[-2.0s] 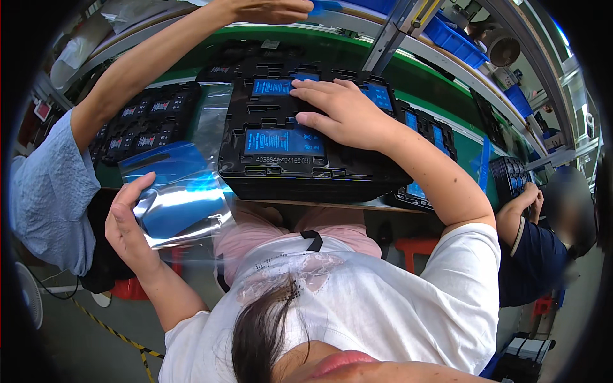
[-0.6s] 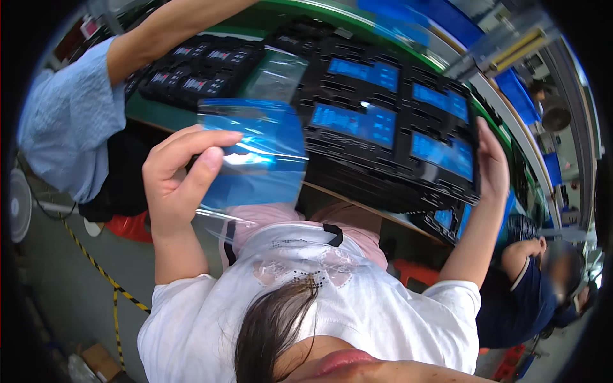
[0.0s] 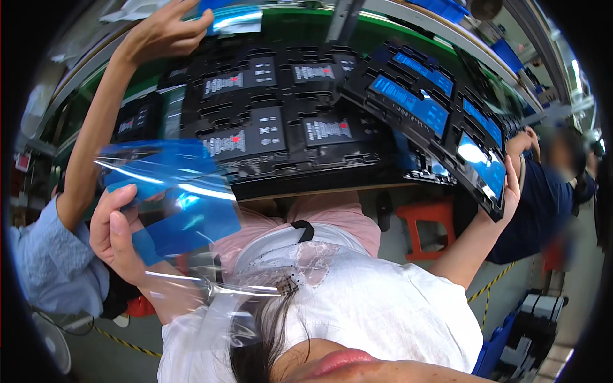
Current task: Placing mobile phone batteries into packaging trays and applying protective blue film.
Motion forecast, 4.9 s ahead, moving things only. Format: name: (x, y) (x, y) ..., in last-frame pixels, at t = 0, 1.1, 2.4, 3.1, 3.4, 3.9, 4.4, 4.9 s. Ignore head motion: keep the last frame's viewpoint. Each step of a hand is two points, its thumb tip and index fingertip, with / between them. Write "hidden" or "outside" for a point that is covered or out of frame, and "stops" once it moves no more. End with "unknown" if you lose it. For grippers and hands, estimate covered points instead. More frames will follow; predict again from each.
black battery tray: (439, 120) (421, 125) (389, 127) stops
clear film backing sheet: (174, 211) (248, 135) (265, 174) (224, 166) (223, 158) (219, 161) (197, 185) (191, 210)
blue protective film piece: hidden hidden (273, 201) (348, 119) (349, 127) (344, 130) (334, 133) (334, 133)
blue protective film piece: hidden hidden hidden hidden hidden hidden (189, 171) (193, 217)
left hand: (118, 206)/(129, 183) (191, 133)/(207, 122) (243, 200)/(240, 143) (170, 177)/(197, 164) (175, 174)/(198, 163) (172, 177)/(195, 165) (139, 205)/(160, 147) (179, 229)/(173, 214)
right hand: (501, 170)/(503, 151) (408, 166)/(425, 155) (314, 186)/(300, 170) (357, 116)/(368, 110) (356, 124)/(365, 117) (352, 129)/(363, 119) (255, 196)/(218, 144) (227, 242)/(207, 178)

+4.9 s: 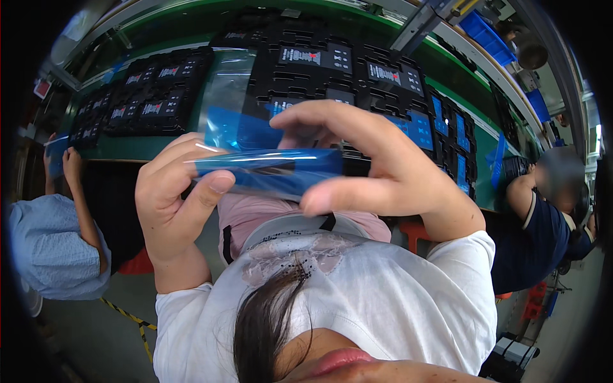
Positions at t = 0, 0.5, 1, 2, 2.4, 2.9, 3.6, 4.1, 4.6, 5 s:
clear film backing sheet: (263, 163) (242, 144) (173, 137) (180, 150) (209, 159) (232, 165) (234, 166) (225, 167) stops
blue protective film piece: (273, 168) (295, 139) (320, 100) (314, 113) stops
blue protective film piece: hidden hidden hidden hidden (205, 138) (241, 156) (242, 149) (327, 53) (321, 58) (322, 58)
blue protective film piece: hidden hidden hidden hidden hidden hidden (215, 187) (216, 172) (219, 171) (222, 171)
left hand: (240, 181)/(231, 164) (143, 184)/(194, 161) (87, 186)/(141, 138) (100, 185)/(150, 146) (186, 177)/(186, 131) (203, 167)/(209, 175) (212, 172)/(193, 173) (189, 158)/(192, 158) (197, 157)/(197, 158) (202, 158)/(201, 156)
right hand: (305, 202)/(293, 134) (350, 129)/(343, 116) (340, 93)/(350, 96) (333, 108)/(345, 82) (254, 167)/(232, 114) (280, 153)/(269, 134) (283, 133)/(282, 126) (336, 47)/(355, 49) (326, 47)/(341, 50) (326, 50)/(342, 52)

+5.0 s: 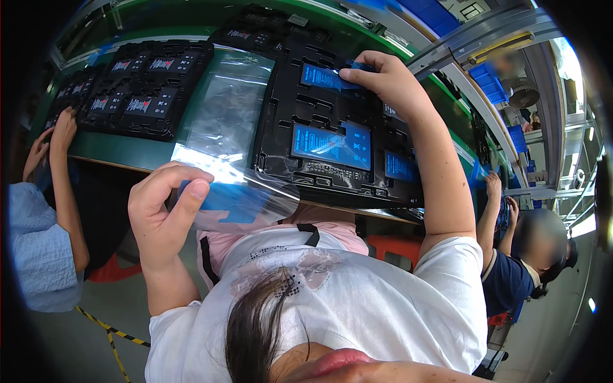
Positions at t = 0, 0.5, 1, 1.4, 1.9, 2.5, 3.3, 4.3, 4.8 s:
clear film backing sheet: (237, 193) (237, 196) (237, 197) (252, 192) (261, 151) (221, 117) (247, 116) stops
blue protective film piece: (228, 200) (228, 203) (222, 202) (231, 180) (427, 111) (475, 135) (377, 162) (390, 105) (387, 105)
left hand: (206, 184)/(202, 179) (204, 186)/(200, 182) (199, 190)/(194, 184) (231, 212)/(200, 152) (176, 209)/(173, 214) (208, 116)/(197, 100) (372, 178)/(396, 141) (350, 157)/(347, 120) (350, 157)/(345, 120)
right hand: (341, 74)/(353, 77) (340, 74)/(352, 77) (347, 76)/(374, 50) (294, 195)/(277, 185) (456, 129)/(442, 118) (487, 153)/(477, 143) (405, 186)/(409, 122) (404, 104)/(410, 108) (401, 107)/(409, 111)

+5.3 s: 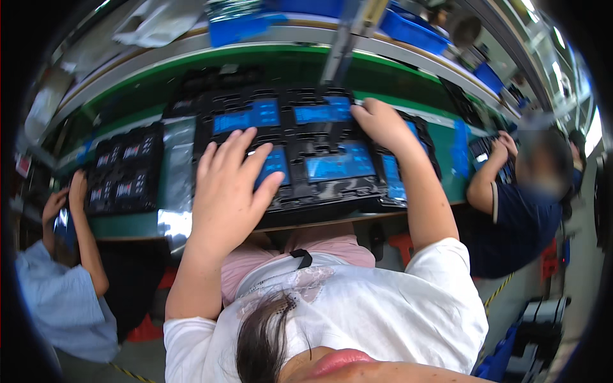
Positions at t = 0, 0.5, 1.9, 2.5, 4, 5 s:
black battery tray: (285, 142) (298, 129) (408, 155) (397, 150) stops
blue protective film piece: (339, 164) (337, 154) (423, 178) (427, 175) hidden hidden
blue protective film piece: (270, 167) (264, 161) (390, 174) (391, 165) hidden hidden
blue protective film piece: (246, 118) (242, 110) (384, 128) (386, 126) hidden hidden
blue protective film piece: (323, 111) (311, 92) (414, 136) (417, 133) hidden hidden
clear backing sheet with blue films: hidden hidden hidden hidden outside (204, 164)
left hand: (274, 177)/(263, 147) (261, 172)/(254, 144) (275, 178)/(266, 144) (276, 176)/(267, 143) (187, 137)/(233, 115) (162, 135)/(145, 113)
right hand: (353, 111)/(362, 110) (349, 90)/(353, 99) (418, 199)/(423, 219) (369, 202)/(384, 180) (303, 9)/(295, 12) (235, 171)/(203, 100)

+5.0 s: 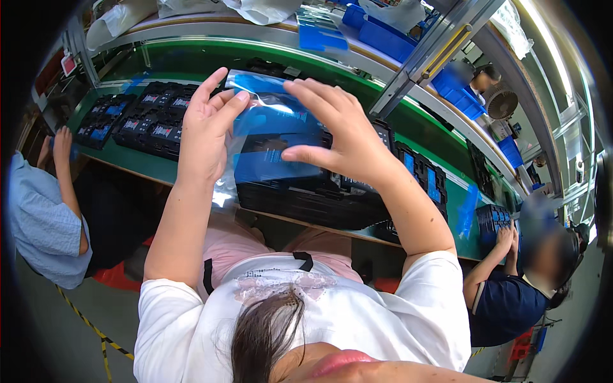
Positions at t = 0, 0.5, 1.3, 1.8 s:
clear backing sheet with blue films: (268, 134) (284, 125) (214, 166) (211, 165)
blue protective film piece: hidden (289, 130) (302, 152) (301, 159)
left hand: (244, 94)/(230, 70) (261, 136)/(245, 150) (144, 127)/(187, 122) (142, 131)/(183, 124)
right hand: (294, 150)/(297, 83) (314, 138)/(315, 126) (322, 141)/(326, 146) (321, 151)/(327, 155)

